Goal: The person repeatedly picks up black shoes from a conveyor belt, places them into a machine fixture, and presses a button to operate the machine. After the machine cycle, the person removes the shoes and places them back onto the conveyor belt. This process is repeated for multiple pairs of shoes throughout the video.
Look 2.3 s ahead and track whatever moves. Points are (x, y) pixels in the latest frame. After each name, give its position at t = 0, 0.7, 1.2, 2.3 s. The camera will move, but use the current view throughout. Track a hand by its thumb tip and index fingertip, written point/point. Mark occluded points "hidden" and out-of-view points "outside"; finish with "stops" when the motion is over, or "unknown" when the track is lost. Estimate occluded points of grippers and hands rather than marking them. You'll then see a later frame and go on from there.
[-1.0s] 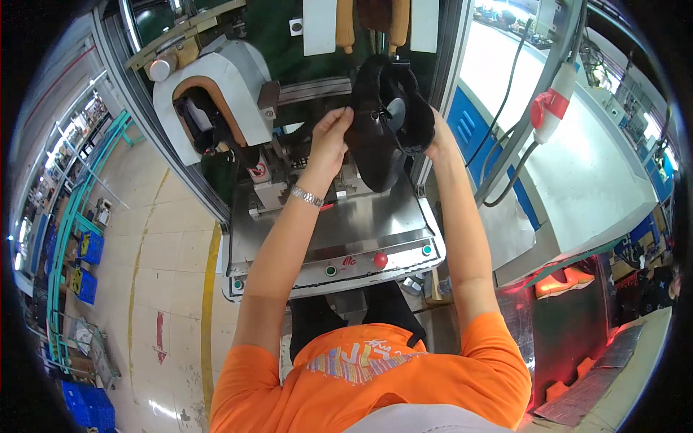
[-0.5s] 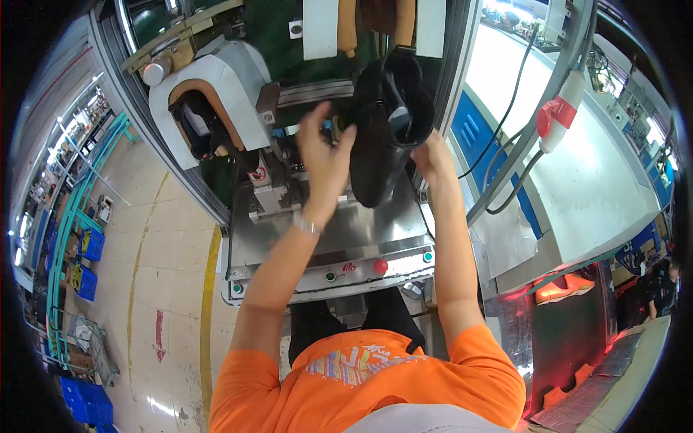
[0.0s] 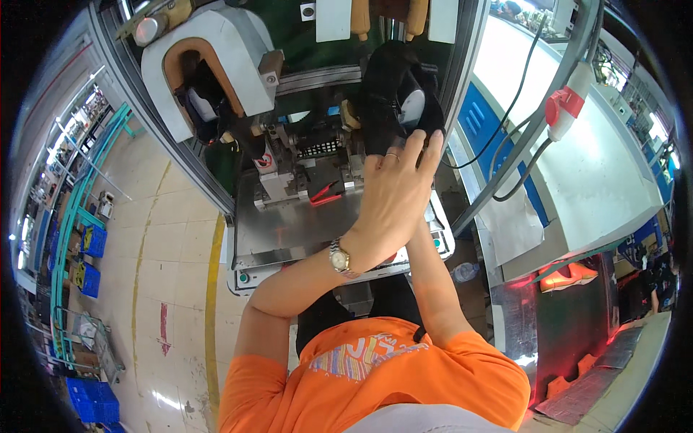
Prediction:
black leather shoe: (396, 103) (395, 99) (397, 101) (402, 76)
black leather shoe: (215, 108) (215, 108) (215, 108) (254, 181)
left hand: (424, 180)/(434, 136) (413, 190)/(429, 148) (405, 187)/(420, 154) (223, 97)/(214, 88)
right hand: (403, 163)/(388, 161) (398, 172)/(389, 169) (393, 160)/(389, 157) (369, 271)/(392, 217)

